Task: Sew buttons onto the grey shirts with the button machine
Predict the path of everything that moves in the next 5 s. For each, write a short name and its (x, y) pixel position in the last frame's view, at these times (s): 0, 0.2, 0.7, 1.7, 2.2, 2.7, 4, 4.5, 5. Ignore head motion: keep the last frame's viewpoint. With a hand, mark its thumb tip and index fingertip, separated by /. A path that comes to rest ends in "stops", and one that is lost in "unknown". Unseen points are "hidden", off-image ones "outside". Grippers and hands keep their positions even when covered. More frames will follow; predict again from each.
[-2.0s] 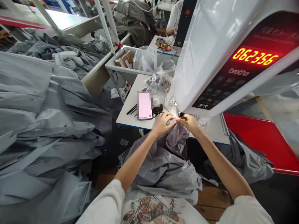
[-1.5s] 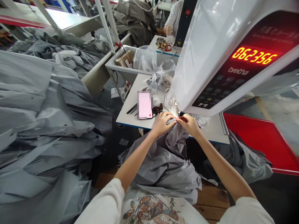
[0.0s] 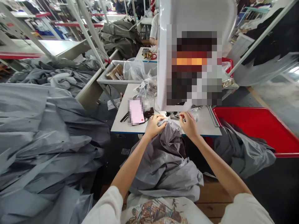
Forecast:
grey shirt: (164, 162) (165, 162) (163, 161) (158, 165) (158, 165) (158, 164) (161, 171) (160, 170) (163, 170)
right hand: (181, 117)/(178, 116) (183, 114)/(180, 116) (182, 115)/(181, 117) (167, 119)/(169, 120) (168, 119)/(168, 120) (166, 120)/(168, 119) (169, 123)/(168, 120) (169, 123)/(168, 120) (170, 123)/(170, 119)

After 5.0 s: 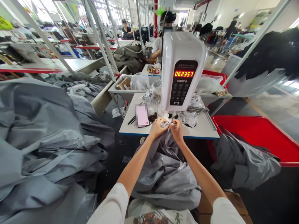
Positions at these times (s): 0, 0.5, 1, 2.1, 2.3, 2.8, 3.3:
grey shirt: (166, 169) (168, 163) (169, 159) (164, 167) (162, 168) (159, 171) (167, 172)
left hand: (169, 126)/(168, 123) (164, 121)/(161, 125) (165, 123)/(160, 129) (126, 160)/(122, 167) (122, 164)/(115, 173) (113, 190)/(113, 191) (112, 190)/(115, 190)
right hand: (172, 125)/(172, 122) (174, 121)/(174, 124) (177, 125)/(176, 128) (176, 151)/(175, 152) (172, 152)/(169, 148) (171, 143)/(175, 140) (202, 165)/(199, 157)

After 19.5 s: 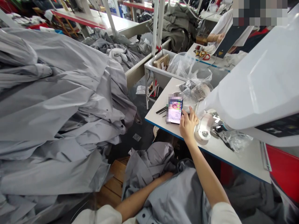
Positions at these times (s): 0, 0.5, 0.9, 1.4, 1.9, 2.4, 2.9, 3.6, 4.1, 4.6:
grey shirt: hidden hidden (175, 202) (202, 218) (189, 210) outside (194, 205) (185, 185) (185, 185) (177, 188)
right hand: (183, 117)/(181, 109) (177, 116)/(177, 108) (184, 175)/(182, 165) outside (214, 210)/(213, 194) outside (224, 201)/(225, 193) outside unknown

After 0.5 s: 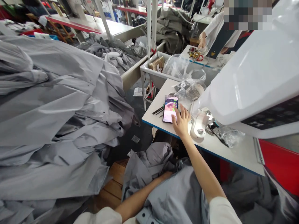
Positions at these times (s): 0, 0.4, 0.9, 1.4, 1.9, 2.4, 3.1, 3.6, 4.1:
grey shirt: hidden (173, 199) (200, 213) (188, 207) (210, 218) (192, 202) (184, 183) (184, 183) (176, 186)
right hand: (173, 116)/(173, 108) (182, 173)/(180, 164) outside (213, 206)/(211, 190) outside (223, 197)/(224, 189) outside unknown

